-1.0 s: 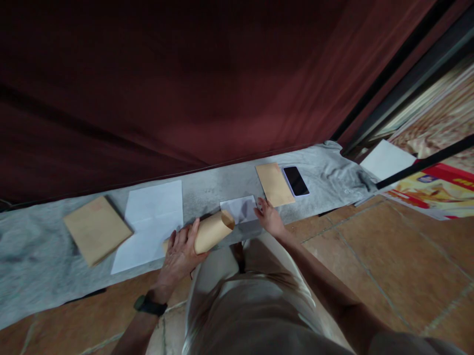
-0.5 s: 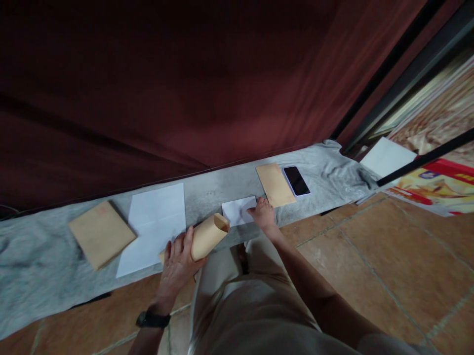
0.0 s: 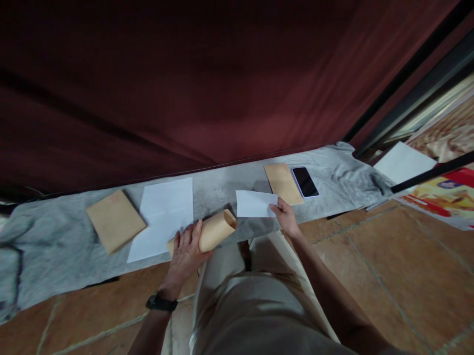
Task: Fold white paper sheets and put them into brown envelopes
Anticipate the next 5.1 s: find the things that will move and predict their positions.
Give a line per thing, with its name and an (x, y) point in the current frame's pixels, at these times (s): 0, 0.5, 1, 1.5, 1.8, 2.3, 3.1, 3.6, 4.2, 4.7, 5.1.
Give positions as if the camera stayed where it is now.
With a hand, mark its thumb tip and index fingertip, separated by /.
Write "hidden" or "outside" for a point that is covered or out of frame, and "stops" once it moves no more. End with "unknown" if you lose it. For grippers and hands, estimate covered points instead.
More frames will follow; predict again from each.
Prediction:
brown envelope: (204, 235) (209, 233) (209, 231) (218, 228) (221, 226) (223, 225) (227, 211) (227, 207) (228, 200) stops
left hand: (209, 247)/(200, 221) (212, 245)/(206, 220) (214, 240)/(210, 218) (221, 239)/(217, 215) (225, 239)/(221, 215) (227, 238)/(224, 215) (227, 233)/(213, 217) (247, 221)/(245, 222) (238, 221)/(235, 220) (233, 222)/(231, 221) (225, 219)/(222, 216)

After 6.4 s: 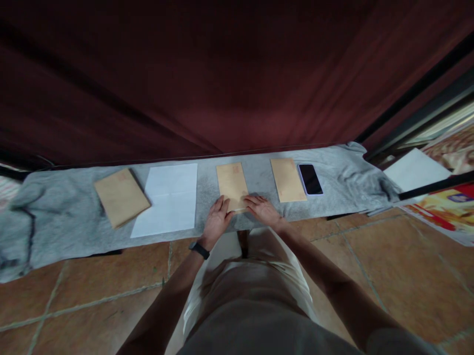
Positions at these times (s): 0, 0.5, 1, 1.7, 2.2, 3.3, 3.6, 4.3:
left hand: (233, 212)/(230, 201) (237, 217)/(242, 207) (245, 205)/(244, 193) (231, 213)/(234, 208) (228, 210)/(231, 205) (238, 224)/(237, 211) (236, 226)/(232, 212) (236, 224)/(231, 209)
right hand: (248, 209)/(242, 203) (244, 214)/(238, 205) (243, 217)/(239, 207) (245, 211)/(240, 208) (246, 206)/(243, 206) (243, 221)/(239, 210) (248, 220)/(244, 209) (243, 218)/(242, 206)

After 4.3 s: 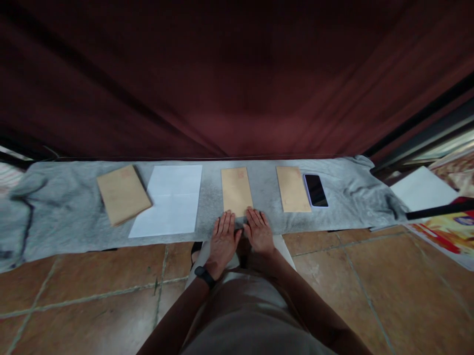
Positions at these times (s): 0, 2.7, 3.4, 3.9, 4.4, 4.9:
brown envelope: (237, 191) (249, 193) (246, 194) stops
right hand: (245, 225)/(245, 213) (251, 219)/(248, 221) (249, 234)/(245, 220) (254, 230)/(252, 217) (257, 229)/(254, 215) (253, 223)/(251, 210)

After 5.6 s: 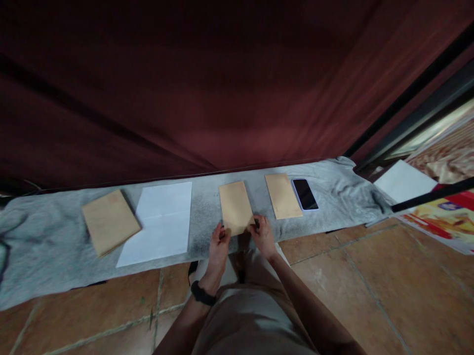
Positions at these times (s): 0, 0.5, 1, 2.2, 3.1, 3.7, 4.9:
brown envelope: (236, 207) (235, 208) (276, 193) (284, 194) stops
left hand: (230, 230)/(226, 225) (237, 234)/(233, 226) (270, 217)/(270, 211) (277, 213)/(275, 206) (277, 212)/(275, 203) (204, 239)/(199, 226) (176, 256)/(176, 247)
right hand: (252, 226)/(252, 219) (254, 223)/(255, 219) (293, 215)/(295, 213) (301, 220)/(298, 215) (299, 222)/(297, 217) (283, 233)/(279, 225) (247, 236)/(240, 231)

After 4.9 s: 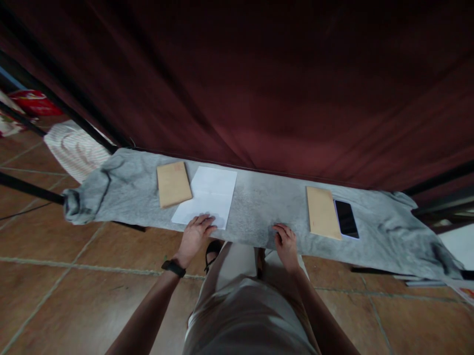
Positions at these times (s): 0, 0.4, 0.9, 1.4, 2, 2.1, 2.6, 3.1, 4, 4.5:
white paper sheet: (209, 196) (209, 195) (211, 195) (214, 199) (216, 205) (217, 207) (251, 207) (266, 212) stops
left hand: (215, 228)/(215, 221) (215, 225)/(218, 223) (221, 224)/(223, 225) (223, 231)/(224, 233) (187, 222)/(182, 224) (194, 223)/(190, 225) (232, 227)/(227, 231) (246, 230)/(242, 225) (262, 210)/(258, 197) (272, 205)/(269, 194)
right hand: (278, 235)/(272, 229) (278, 236)/(272, 229) (279, 236)/(273, 228) (238, 226)/(232, 217) (241, 226)/(237, 230) (243, 227)/(239, 230) (277, 233)/(274, 233) (291, 250)/(283, 235) (290, 251)/(280, 232) (298, 240)/(287, 226)

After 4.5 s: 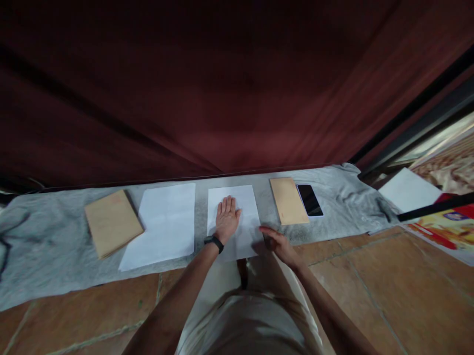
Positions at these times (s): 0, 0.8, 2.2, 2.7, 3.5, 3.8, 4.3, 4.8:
white paper sheet: (234, 221) (230, 222) (236, 221) (237, 224) (236, 220) (235, 213) (235, 208) (234, 207)
left hand: (240, 211)/(235, 199) (222, 202)/(217, 192) (218, 254)/(224, 251) (214, 242)/(220, 235) (216, 240)/(217, 243) (214, 225)/(214, 232) (212, 211)/(213, 216) (214, 210)/(212, 213)
right hand: (271, 240)/(258, 229) (246, 202)/(248, 192) (270, 242)/(258, 231) (266, 238)/(259, 229) (261, 233)/(256, 230) (260, 218)/(258, 221) (259, 206)/(259, 210) (258, 206)/(259, 209)

